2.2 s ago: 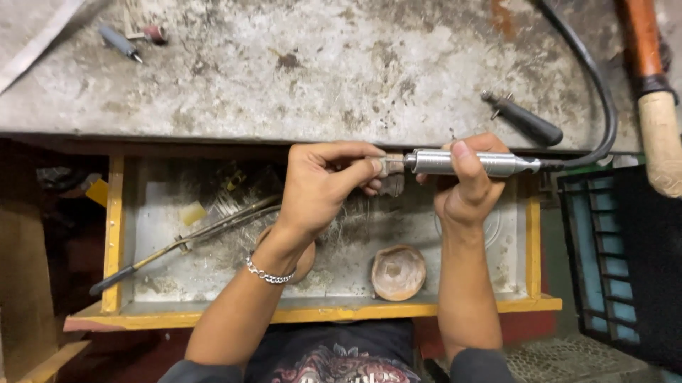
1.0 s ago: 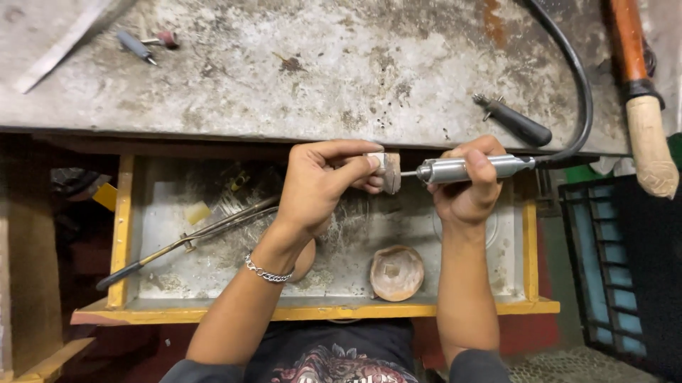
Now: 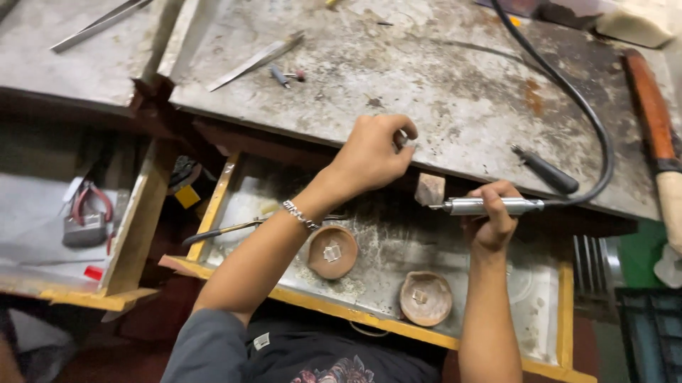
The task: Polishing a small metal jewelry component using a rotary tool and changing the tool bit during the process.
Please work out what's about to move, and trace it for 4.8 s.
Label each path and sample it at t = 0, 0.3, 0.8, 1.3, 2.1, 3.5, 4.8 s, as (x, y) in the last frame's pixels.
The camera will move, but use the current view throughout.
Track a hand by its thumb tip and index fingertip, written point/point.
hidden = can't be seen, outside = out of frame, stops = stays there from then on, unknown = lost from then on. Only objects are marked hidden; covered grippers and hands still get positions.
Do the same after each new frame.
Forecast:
silver rotary tool handpiece: (488, 206) (489, 205) (488, 206) (422, 245) (336, 188) (349, 213) (356, 223)
small square metal jewelry piece: (405, 136) (407, 142) (401, 151) stops
black-handled chuck key: (547, 171) (547, 171) (547, 171) (547, 171) (547, 171) (474, 250) (418, 227)
thin sandpaper mandrel bit: (436, 206) (435, 206) (433, 207) (373, 210) (327, 142) (350, 181) (360, 196)
left hand: (410, 147)/(416, 136) (409, 147)/(414, 142) (406, 133)/(404, 132) (387, 232)/(409, 230) (313, 161)/(350, 184) (344, 184)/(363, 218) (352, 196)/(376, 230)
right hand: (486, 192)/(477, 195) (487, 191)/(479, 196) (484, 189)/(475, 195) (395, 256)/(409, 220) (587, 242)/(633, 230) (464, 257)/(487, 234) (412, 228)/(442, 222)

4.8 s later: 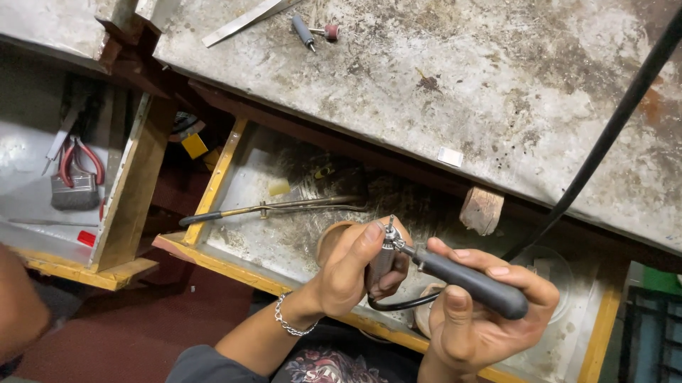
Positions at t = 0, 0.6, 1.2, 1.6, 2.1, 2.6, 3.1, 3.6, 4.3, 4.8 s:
silver rotary tool handpiece: (382, 259) (381, 262) (386, 255) (397, 260) (397, 263) (397, 263) (402, 267) (415, 264) (420, 266) (388, 264)
black-handled chuck key: (464, 279) (460, 276) (452, 265) (467, 268) (462, 283) (453, 263) (454, 267) (557, 288) (581, 280) (523, 309)
thin sandpaper mandrel bit: (391, 221) (392, 226) (400, 219) (412, 223) (413, 225) (412, 226) (419, 233) (448, 240) (488, 250) (453, 279)
left hand: (380, 224)/(405, 267) (393, 243)/(400, 266) (394, 223)/(401, 259) (405, 229)/(408, 263) (404, 230)/(413, 267) (406, 233)/(408, 266) (414, 239)/(401, 274) (419, 247)/(400, 278) (425, 262)/(411, 289) (435, 284)/(436, 270)
right hand: (457, 287)/(498, 278) (449, 283)/(486, 270) (439, 272)/(459, 266) (437, 316)/(478, 243) (429, 295)/(459, 276) (458, 273)/(470, 263) (448, 278)/(452, 254) (505, 245)/(517, 255) (508, 241)/(510, 240) (475, 286)/(469, 271)

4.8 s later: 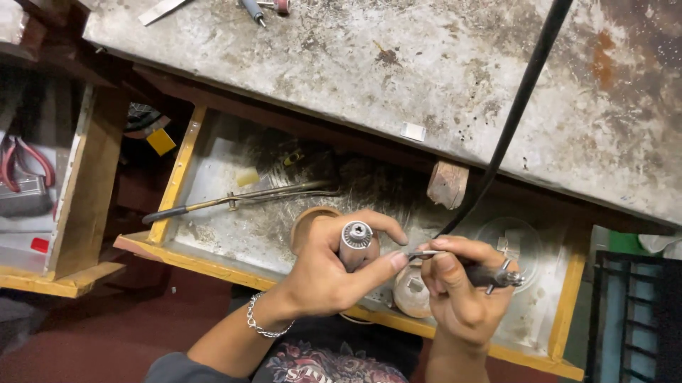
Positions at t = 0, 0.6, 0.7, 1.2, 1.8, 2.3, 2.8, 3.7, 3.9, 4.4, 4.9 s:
silver rotary tool handpiece: (356, 244) (344, 242) (343, 241) (349, 247) (352, 243) (350, 239) (348, 241) (346, 235) stops
black-handled chuck key: (490, 277) (465, 285) (459, 284) (444, 273) (440, 255) stops
thin sandpaper mandrel bit: (422, 253) (409, 249) (407, 249) (406, 248) (405, 247) (405, 241) (403, 241) (398, 235) (397, 234) (398, 238) (399, 241)
left hand: (404, 259)/(404, 245) (400, 250)/(404, 244) (398, 249)/(404, 243) (399, 251)/(408, 241) (401, 244)/(411, 241) (400, 240)/(409, 237) (403, 246)/(405, 244) (396, 238)/(404, 237) (393, 236)/(403, 234) (396, 238)/(398, 236) (401, 241)/(401, 239)
right hand: (444, 258)/(439, 244) (419, 263)/(418, 252) (413, 264)/(414, 251) (407, 262)/(406, 255) (409, 258)/(401, 247) (410, 254)/(400, 250) (404, 254)/(403, 249) (405, 253)/(397, 244) (403, 253)/(398, 251) (405, 253)/(399, 249) (406, 253)/(398, 255)

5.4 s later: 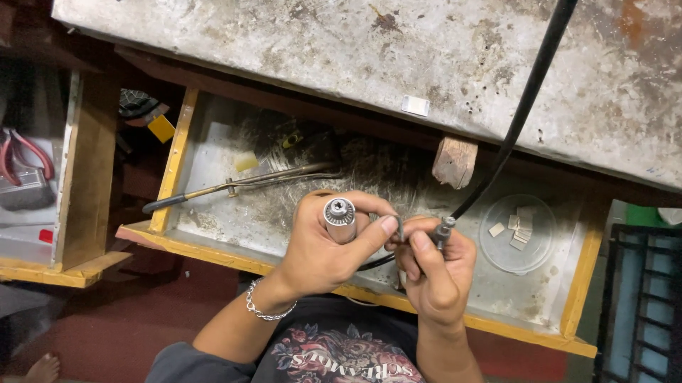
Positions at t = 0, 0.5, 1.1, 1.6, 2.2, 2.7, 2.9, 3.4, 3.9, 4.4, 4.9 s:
silver rotary tool handpiece: (340, 219) (346, 225) (344, 222) (349, 227) (355, 235) (362, 242) (364, 245) (361, 235) (365, 234) (359, 237) (357, 246)
black-handled chuck key: (441, 233) (446, 226) (448, 231) (450, 244) (465, 245) (466, 243) (476, 242) (462, 245) (455, 242) (467, 232) (473, 235)
thin sandpaper mandrel bit: (399, 227) (405, 230) (404, 231) (409, 234) (419, 238) (418, 241) (416, 238) (415, 230) (416, 233) (416, 225) (419, 224)
left hand: (397, 220)/(397, 226) (401, 226)/(401, 233) (399, 225)/(398, 231) (408, 233)/(412, 228) (413, 233)/(411, 235) (416, 238)/(410, 240) (425, 256)/(417, 235) (419, 233)/(417, 227) (417, 217)/(414, 238) (419, 240)/(414, 215) (416, 239)/(420, 233)
right hand: (417, 236)/(401, 233) (419, 230)/(408, 235) (421, 229)/(410, 245) (415, 232)/(416, 248) (424, 244)/(422, 234) (428, 238)/(423, 236) (439, 233)/(433, 231) (431, 231)/(424, 232) (421, 224)/(418, 229) (439, 211)/(434, 220) (439, 221)/(437, 215)

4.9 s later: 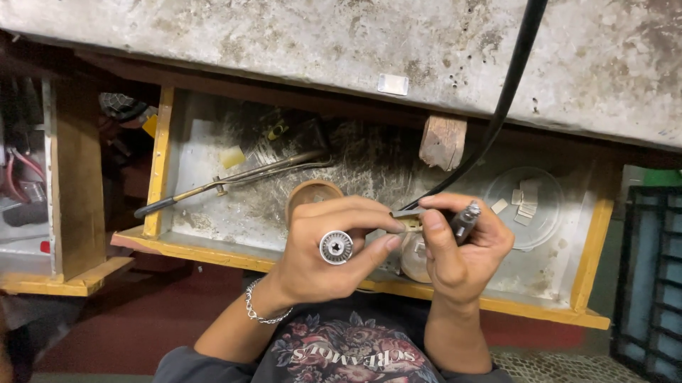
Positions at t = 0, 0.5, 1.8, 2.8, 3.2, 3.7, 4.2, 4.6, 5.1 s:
silver rotary tool handpiece: (336, 247) (330, 241) (298, 227) (241, 228) (225, 242) (239, 244) (275, 254) (262, 243) (250, 243)
black-handled chuck key: (465, 222) (446, 246) (603, 195) (419, 99) outside (270, 124) (335, 159) (350, 161) (384, 198)
thin sandpaper mandrel bit: (407, 214) (398, 210) (557, 153) hidden hidden hidden hidden hidden hidden
thick blue-gray sanding roll bit: hidden hidden outside outside (188, 27) (209, 159) (283, 192) (293, 194) (306, 204)
left hand: (398, 234)/(402, 228) (389, 225)/(392, 223) (356, 217)/(360, 203) (251, 205)/(284, 192) (228, 221)/(264, 202) (228, 226)/(277, 195) (255, 220)/(304, 213) (294, 238)/(309, 206) (306, 220)/(298, 196)
right hand: (428, 210)/(426, 203) (395, 229)/(405, 224) (560, 169)/(570, 170) (366, 88)/(369, 79) outside (214, 152)/(214, 159) (296, 184)/(274, 162) (307, 193)/(301, 163) (328, 207)/(336, 190)

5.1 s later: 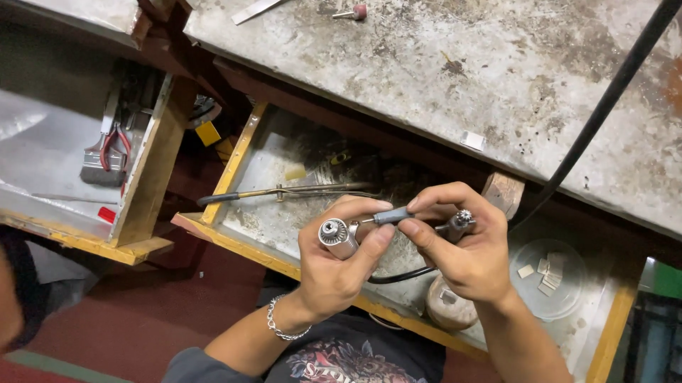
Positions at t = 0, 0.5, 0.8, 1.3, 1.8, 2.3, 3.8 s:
silver rotary tool handpiece: (338, 237) (344, 244) (347, 246) (374, 243) (379, 248) (379, 257) (382, 253)
black-handled chuck key: (456, 226) (459, 253) (471, 243) (481, 227) (453, 227) (456, 210) (436, 238)
thick blue-gray sanding roll bit: (390, 216) (399, 220) (403, 224) (406, 219) (389, 220) (387, 208) (393, 199)
left hand: (389, 229)/(388, 208) (396, 231)/(394, 212) (399, 233)/(398, 212) (398, 261)/(408, 230) (402, 261)/(413, 233) (375, 213)/(419, 212) (384, 216)/(406, 215)
right hand: (404, 223)/(414, 211) (407, 232)/(413, 225) (411, 235)/(425, 202) (421, 219)/(414, 189) (402, 220)/(399, 197) (402, 202)/(408, 150) (444, 244)/(447, 247)

